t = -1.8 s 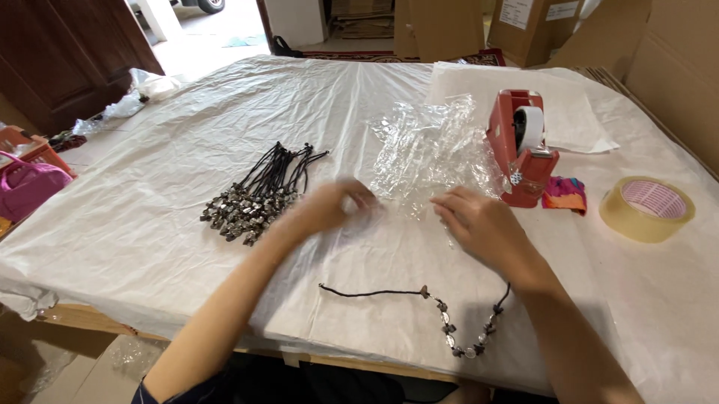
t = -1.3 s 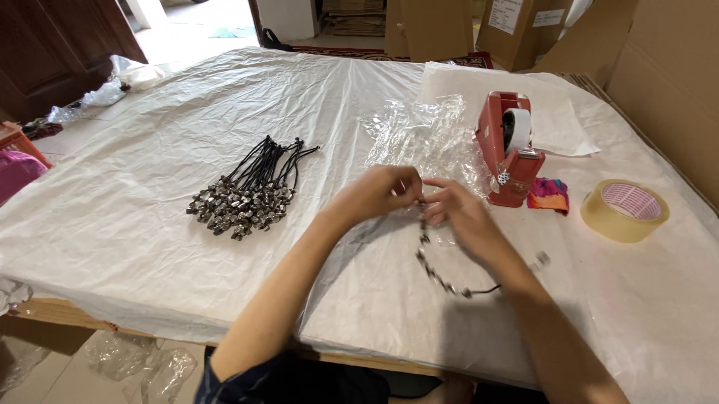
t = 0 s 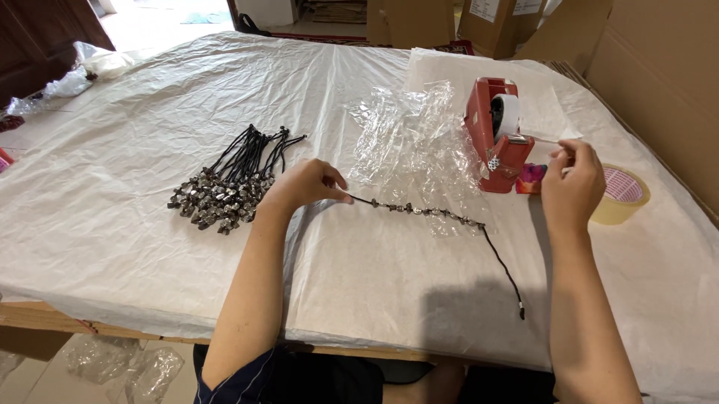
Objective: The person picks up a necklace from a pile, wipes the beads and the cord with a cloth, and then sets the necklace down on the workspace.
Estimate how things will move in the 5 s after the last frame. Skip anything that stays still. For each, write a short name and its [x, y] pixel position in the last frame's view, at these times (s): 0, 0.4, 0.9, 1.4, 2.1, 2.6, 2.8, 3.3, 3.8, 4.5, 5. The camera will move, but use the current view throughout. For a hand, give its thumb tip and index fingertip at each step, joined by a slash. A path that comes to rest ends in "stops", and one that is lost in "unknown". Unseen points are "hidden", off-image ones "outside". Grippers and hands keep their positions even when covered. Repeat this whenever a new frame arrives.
beaded necklace with black cord: [429, 211] [429, 213] [431, 215] [428, 215] [428, 225] [418, 223] [408, 220] [417, 224] [417, 226] [438, 220] [434, 224]
pink multicolored cloth: [532, 178] [526, 183] [518, 144] [427, 180] [424, 201] [441, 174] [421, 191] [397, 203] [415, 201] [436, 188] [463, 149]
left hand: [351, 204]/[343, 194] [377, 210]/[373, 195] [368, 194]/[365, 194] [396, 179]/[397, 174] [408, 187]/[408, 179] [401, 181]/[402, 177] [401, 182]/[403, 177] [403, 184]/[406, 180] [404, 184]/[405, 178] [368, 165]/[376, 157] [378, 164]/[383, 150]
right hand: [560, 157]/[555, 145] [537, 192]/[522, 174] [537, 142]/[537, 122] [434, 180]/[443, 151] [413, 194]/[412, 192] [468, 161]/[437, 166] [438, 175]/[424, 157] [402, 207]/[409, 172] [407, 189]/[405, 175] [452, 163]/[433, 164] [469, 160]/[473, 132]

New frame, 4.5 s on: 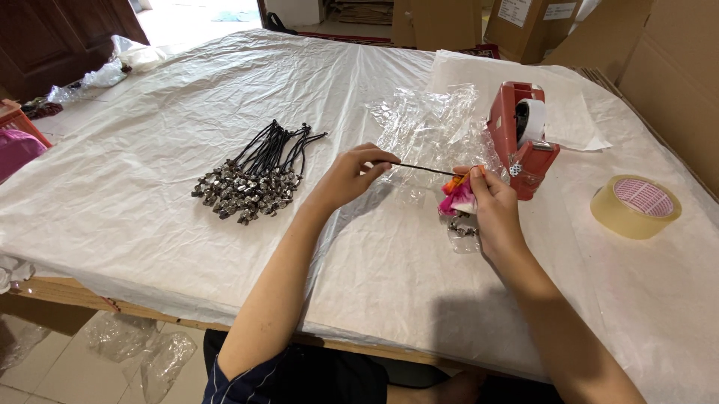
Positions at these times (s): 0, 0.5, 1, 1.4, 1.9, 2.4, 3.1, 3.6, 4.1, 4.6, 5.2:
beaded necklace with black cord: [458, 227] [454, 230] [455, 228] [456, 226] [454, 232] [454, 232] [453, 233] [453, 241] [453, 245] [455, 237] [450, 238]
pink multicolored cloth: [458, 194] [491, 156] [426, 188] [455, 184] [452, 201] [444, 205] [445, 205] [440, 213] [437, 211] [446, 206] [439, 212]
left hand: [389, 167]/[398, 159] [400, 166]/[406, 152] [423, 196]/[425, 134] [424, 189]/[426, 148] [435, 193]/[438, 182] [435, 191]/[437, 181] [434, 195]/[435, 190] [409, 173]/[408, 161] [350, 134]/[350, 130] [361, 145]/[354, 129] [427, 194]/[428, 188]
right hand: [476, 170]/[456, 170] [495, 167]/[500, 139] [428, 200]/[417, 183] [452, 182]/[447, 178] [440, 191]/[442, 171] [452, 177]/[438, 171] [439, 188]/[440, 179] [428, 202]/[428, 193] [424, 204]/[421, 196] [442, 194]/[438, 190] [427, 202]/[429, 196]

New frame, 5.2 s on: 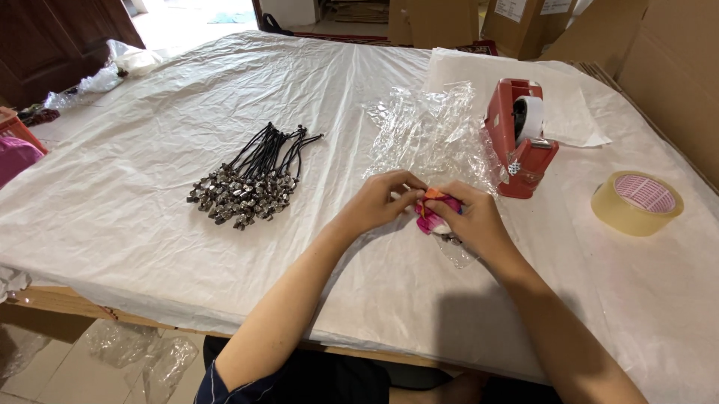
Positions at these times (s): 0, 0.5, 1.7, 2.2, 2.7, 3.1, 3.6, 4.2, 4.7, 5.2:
beaded necklace with black cord: [447, 237] [440, 219] [434, 225] [443, 226] [444, 225] [446, 229] [434, 225] [432, 220] [436, 226] [435, 226]
pink multicolored cloth: [436, 211] [468, 179] [438, 188] [441, 197] [446, 184] [453, 186] [454, 187] [439, 187] [443, 202] [433, 199]
left hand: [424, 193]/[424, 187] [414, 175]/[413, 170] [425, 187]/[423, 181] [430, 187]/[429, 181] [424, 176]/[422, 170] [436, 195]/[433, 176] [433, 193]/[433, 178] [423, 178]/[420, 166] [428, 187]/[424, 173] [418, 178]/[413, 166]
right hand: [423, 201]/[425, 195] [483, 167]/[476, 154] [426, 205]/[433, 172] [426, 192]/[429, 211] [432, 180]/[431, 184] [447, 179]/[448, 183] [449, 182]/[448, 163] [446, 181]/[431, 168] [421, 195]/[422, 191] [419, 196]/[422, 190]

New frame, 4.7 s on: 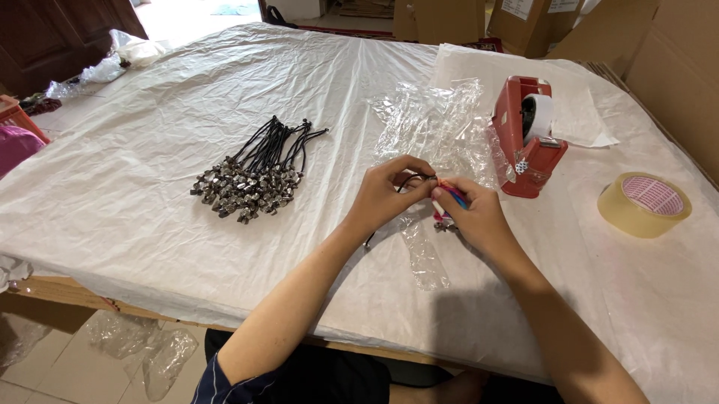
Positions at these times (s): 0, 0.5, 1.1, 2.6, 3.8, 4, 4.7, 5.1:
beaded necklace with black cord: [442, 224] [441, 224] [448, 221] [449, 214] [438, 200] [438, 195] [431, 192] [435, 199]
left hand: [435, 184]/[431, 170] [425, 175]/[420, 163] [421, 165]/[413, 155] [426, 195]/[429, 167] [434, 194]/[437, 181] [432, 194]/[436, 180] [423, 197]/[430, 184] [427, 202]/[429, 194]
right hand: [428, 193]/[428, 189] [425, 194]/[428, 187] [439, 183]/[431, 194] [446, 177]/[440, 198] [441, 192]/[425, 181] [425, 207]/[427, 197] [446, 197]/[446, 202] [435, 199]/[443, 212]

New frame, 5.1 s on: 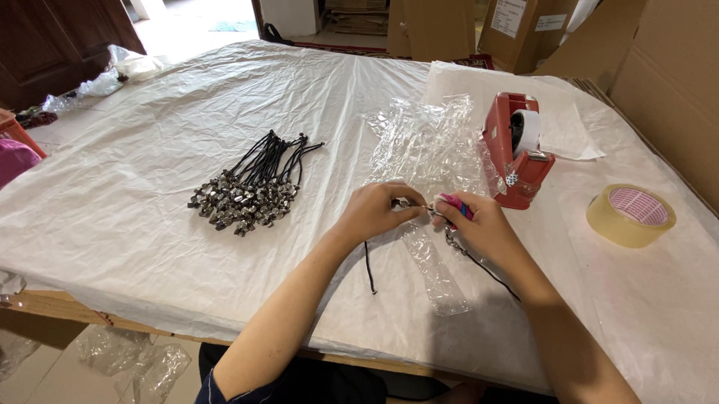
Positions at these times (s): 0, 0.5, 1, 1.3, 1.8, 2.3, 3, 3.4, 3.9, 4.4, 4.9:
right hand: [429, 208]/[437, 221] [429, 226]/[427, 204] [429, 212]/[429, 214] [435, 200]/[433, 204] [433, 211]/[436, 213] [431, 213]/[430, 216] [425, 212]/[428, 215] [429, 215]/[425, 199] [428, 216]/[428, 209] [428, 214]/[433, 224] [435, 221]/[431, 206]

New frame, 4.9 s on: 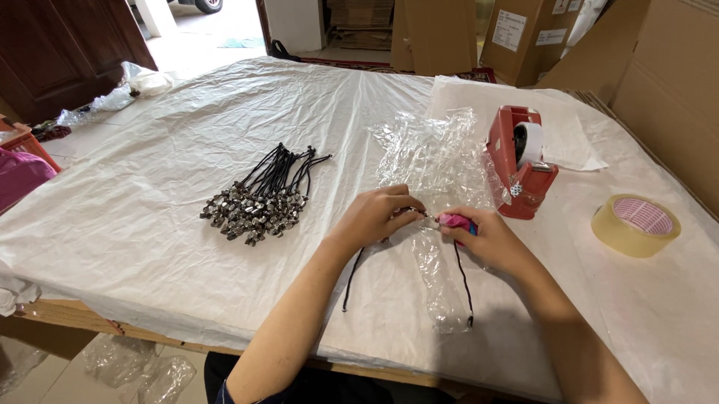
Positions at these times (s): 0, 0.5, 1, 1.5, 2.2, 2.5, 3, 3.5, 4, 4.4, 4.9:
beaded necklace with black cord: [425, 217] [427, 220] [426, 215] [419, 218] [417, 215] [417, 219] [417, 219] [421, 215] [403, 206] [412, 206] [414, 215]
pink multicolored cloth: [456, 223] [458, 224] [454, 228] [457, 220] [459, 205] [456, 209] [446, 220] [453, 218] [471, 208] [469, 205] [445, 215]
left hand: [421, 217]/[420, 212] [428, 225]/[429, 218] [423, 218]/[419, 215] [430, 228]/[428, 212] [428, 222]/[425, 213] [430, 224]/[425, 216] [432, 222]/[427, 215] [431, 222]/[427, 211] [418, 211]/[413, 199] [427, 210]/[429, 200] [433, 216]/[428, 213]
right hand: [441, 231]/[437, 217] [444, 229]/[439, 225] [442, 239]/[437, 229] [446, 230]/[439, 218] [464, 211]/[455, 182] [447, 209]/[442, 197] [431, 232]/[434, 200] [442, 223]/[438, 220] [455, 210]/[455, 200] [453, 209]/[454, 198] [431, 226]/[436, 211]

